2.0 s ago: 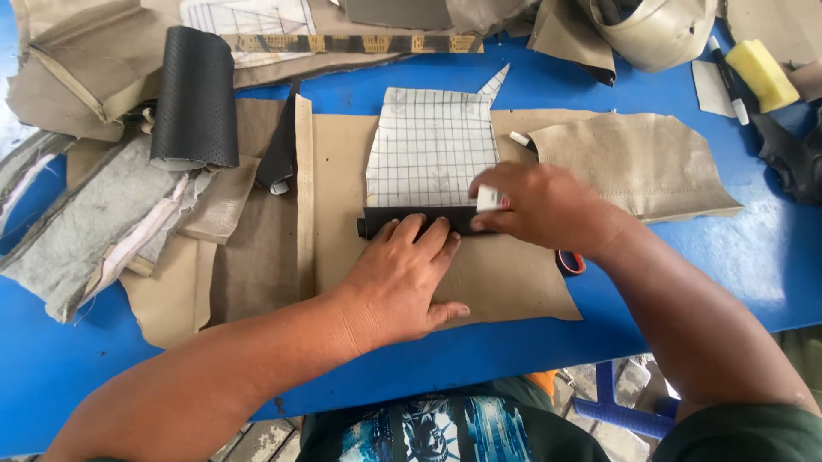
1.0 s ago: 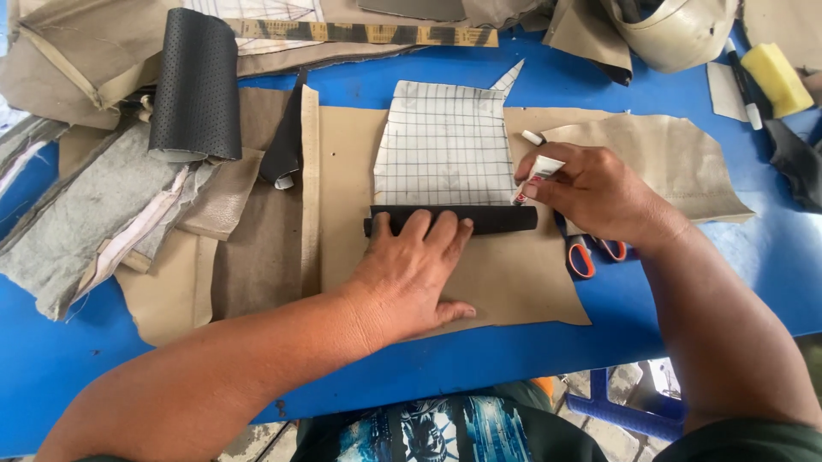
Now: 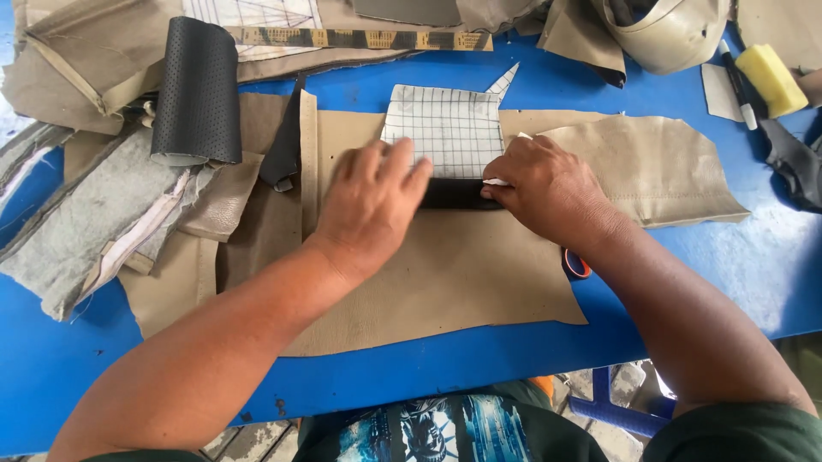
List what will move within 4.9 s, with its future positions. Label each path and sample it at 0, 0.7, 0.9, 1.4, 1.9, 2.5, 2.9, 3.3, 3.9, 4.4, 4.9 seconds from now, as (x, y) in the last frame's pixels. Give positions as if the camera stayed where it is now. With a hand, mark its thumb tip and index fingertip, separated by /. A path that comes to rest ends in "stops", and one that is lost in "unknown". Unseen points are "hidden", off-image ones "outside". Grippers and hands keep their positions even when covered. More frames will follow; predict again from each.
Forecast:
black leather piece with white grid backing: (444, 157) (402, 176) (408, 184) (443, 156) (443, 155) (442, 141) (438, 167) (436, 194) (392, 212) (438, 196) (443, 186)
small white glue tube: (495, 182) (412, 132) (389, 140) (530, 144) (500, 191) (493, 154) (485, 197) (496, 215) (386, 174) (520, 173) (495, 183)
left hand: (426, 175)/(421, 164) (460, 287)/(446, 203) (456, 285)/(445, 203) (456, 284)/(448, 199) (420, 218)/(420, 194) (401, 163)/(396, 140) (403, 195)/(394, 183) (453, 295)/(442, 231) (460, 311)/(445, 231) (460, 291)/(446, 226) (410, 192)/(413, 176)
right hand: (489, 191)/(493, 178) (394, 163)/(395, 136) (374, 165)/(371, 148) (514, 164)/(515, 150) (486, 204)/(491, 182) (494, 169)/(486, 155) (485, 199)/(494, 191) (492, 233)/(479, 207) (369, 191)/(368, 171) (508, 192)/(502, 174) (486, 196)/(481, 179)

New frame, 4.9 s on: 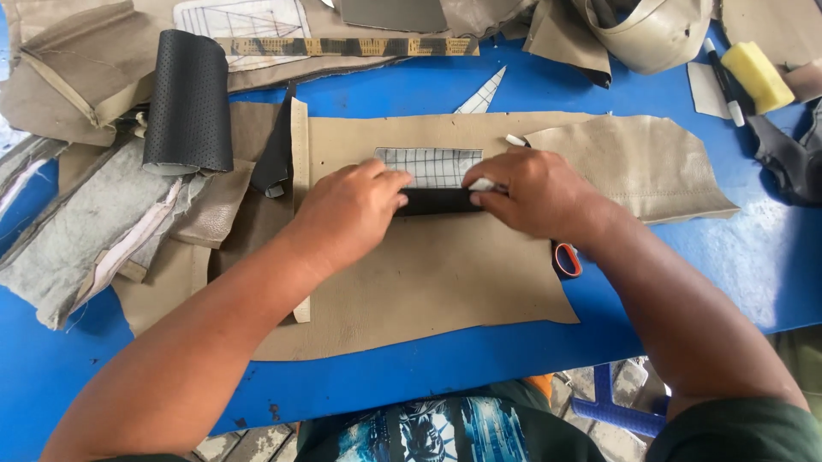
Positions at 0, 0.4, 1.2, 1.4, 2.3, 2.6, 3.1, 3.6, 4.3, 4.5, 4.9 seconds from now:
black leather piece with white grid backing: (433, 189) (428, 185) (430, 183) (435, 182) (434, 165) (436, 160) (427, 157) (419, 147) (409, 183) (399, 176) (428, 167)
small white glue tube: (484, 185) (469, 166) (486, 141) (492, 155) (481, 149) (477, 140) (485, 146) (472, 152) (457, 212) (448, 213) (459, 224)
left hand: (400, 195)/(403, 180) (437, 256)/(412, 203) (424, 247)/(411, 202) (410, 220)/(409, 203) (390, 155)/(395, 157) (416, 163)/(397, 154) (407, 171)/(401, 126) (391, 160)/(383, 119) (375, 137)/(367, 139) (366, 126)/(366, 127) (380, 120)/(357, 66)
right hand: (475, 198)/(470, 182) (467, 190)/(465, 166) (473, 163)/(463, 145) (493, 172)/(474, 153) (463, 169)/(464, 154) (461, 161)/(465, 146) (458, 172)/(465, 142) (445, 162)/(447, 138) (438, 239)/(439, 202) (440, 232)/(439, 179) (450, 240)/(435, 197)

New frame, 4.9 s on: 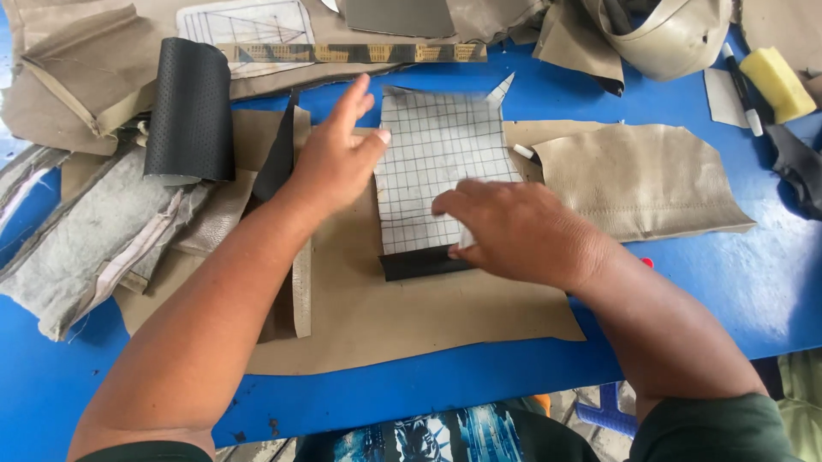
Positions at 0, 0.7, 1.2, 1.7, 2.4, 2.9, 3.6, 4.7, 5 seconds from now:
black leather piece with white grid backing: (434, 180) (437, 193) (428, 198) (426, 200) (421, 206) (427, 203) (427, 198) (429, 194) (422, 194)
small white glue tube: (465, 239) (448, 307) (512, 310) (453, 288) (417, 310) (544, 293) (516, 268) (527, 282) (505, 208)
left hand: (385, 131)/(362, 75) (412, 227)/(416, 227) (380, 311)/(374, 319) (357, 334)/(385, 302) (348, 337)/(366, 306) (350, 336)/(372, 315) (366, 284)/(371, 261) (435, 380)/(434, 275) (432, 379)/(431, 274)
right hand: (456, 255)/(441, 211) (465, 309)/(448, 297) (503, 300)/(506, 299) (416, 314)/(419, 300) (406, 324)/(392, 317) (530, 310)/(517, 307) (509, 284)/(500, 257) (526, 294)/(486, 279) (481, 233)/(476, 216)

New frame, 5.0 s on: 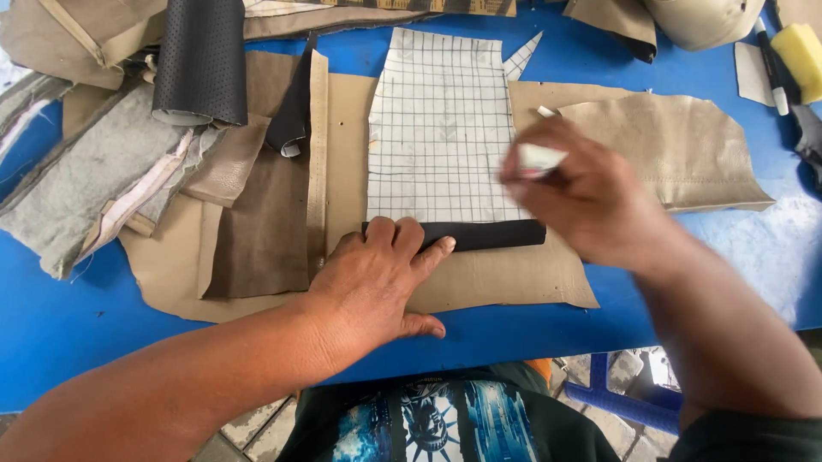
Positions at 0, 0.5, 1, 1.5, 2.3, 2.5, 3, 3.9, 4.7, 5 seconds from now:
black leather piece with white grid backing: (443, 151) (446, 144) (447, 150) (448, 148) (446, 137) (444, 138) (444, 113) (448, 135) (444, 122) (447, 123)
small white glue tube: (538, 160) (409, 190) (571, 191) (535, 245) (517, 203) (518, 188) (400, 164) (539, 199) (521, 168) (528, 146)
left hand: (443, 339)/(448, 235) (452, 351)/(436, 238) (445, 333)/(448, 233) (402, 253)/(400, 233) (444, 276)/(443, 205) (469, 314)/(455, 210) (470, 310)/(455, 211) (467, 288)/(458, 206) (430, 182)/(432, 181) (483, 275)/(454, 183)
right hand: (511, 186)/(506, 168) (392, 214)/(390, 203) (556, 205)/(547, 199) (507, 233)/(509, 229) (512, 209)/(504, 193) (501, 197)/(512, 184) (378, 184)/(376, 166) (504, 208)/(497, 200) (502, 178)/(517, 161) (509, 165)/(522, 132)

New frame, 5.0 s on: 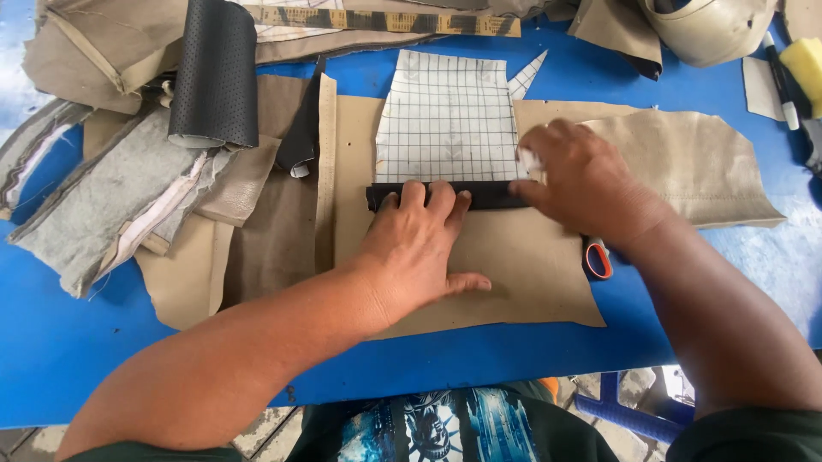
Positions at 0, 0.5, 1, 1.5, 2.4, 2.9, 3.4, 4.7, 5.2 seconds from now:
black leather piece with white grid backing: (447, 141) (445, 106) (442, 140) (443, 141) (445, 184) (406, 194) (415, 188) (449, 164) (406, 176)
small white glue tube: (528, 162) (398, 149) (527, 151) (514, 202) (505, 240) (429, 168) (446, 180) (506, 193) (427, 136)
left hand: (485, 292)/(456, 200) (475, 295)/(453, 204) (480, 273)/(458, 192) (444, 221)/(442, 200) (454, 256)/(454, 245) (463, 334)/(457, 244) (466, 334)/(458, 240) (454, 225)/(454, 219) (477, 299)/(461, 207)
right hand: (510, 181)/(522, 148) (377, 182)/(376, 154) (506, 173)/(500, 158) (495, 208)/(496, 191) (513, 239)/(491, 226) (407, 191)/(402, 165) (426, 200)/(427, 190) (511, 192)/(502, 187) (414, 152)/(403, 132)

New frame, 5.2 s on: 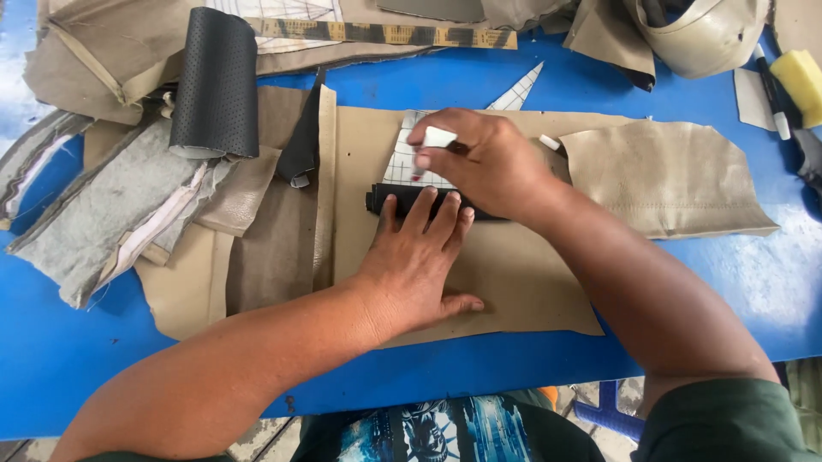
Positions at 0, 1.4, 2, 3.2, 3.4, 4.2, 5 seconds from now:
black leather piece with white grid backing: (411, 182) (465, 191) (442, 187) (472, 177) (478, 178) (415, 158) (446, 163)
small white glue tube: (433, 144) (522, 200) (480, 144) (518, 179) (507, 160) (428, 110) hidden
left hand: (480, 305)/(465, 214) (425, 197)/(444, 189) (471, 290)/(454, 207) (441, 169)/(440, 181) (455, 155)/(456, 161) (466, 236)/(455, 184) (446, 194)/(448, 182)
right hand: (420, 160)/(409, 139) (505, 206)/(498, 194) (457, 152)/(441, 127) (500, 194)/(499, 176) (499, 177)/(493, 162) (412, 113)/(410, 117) (474, 173)/(473, 166)

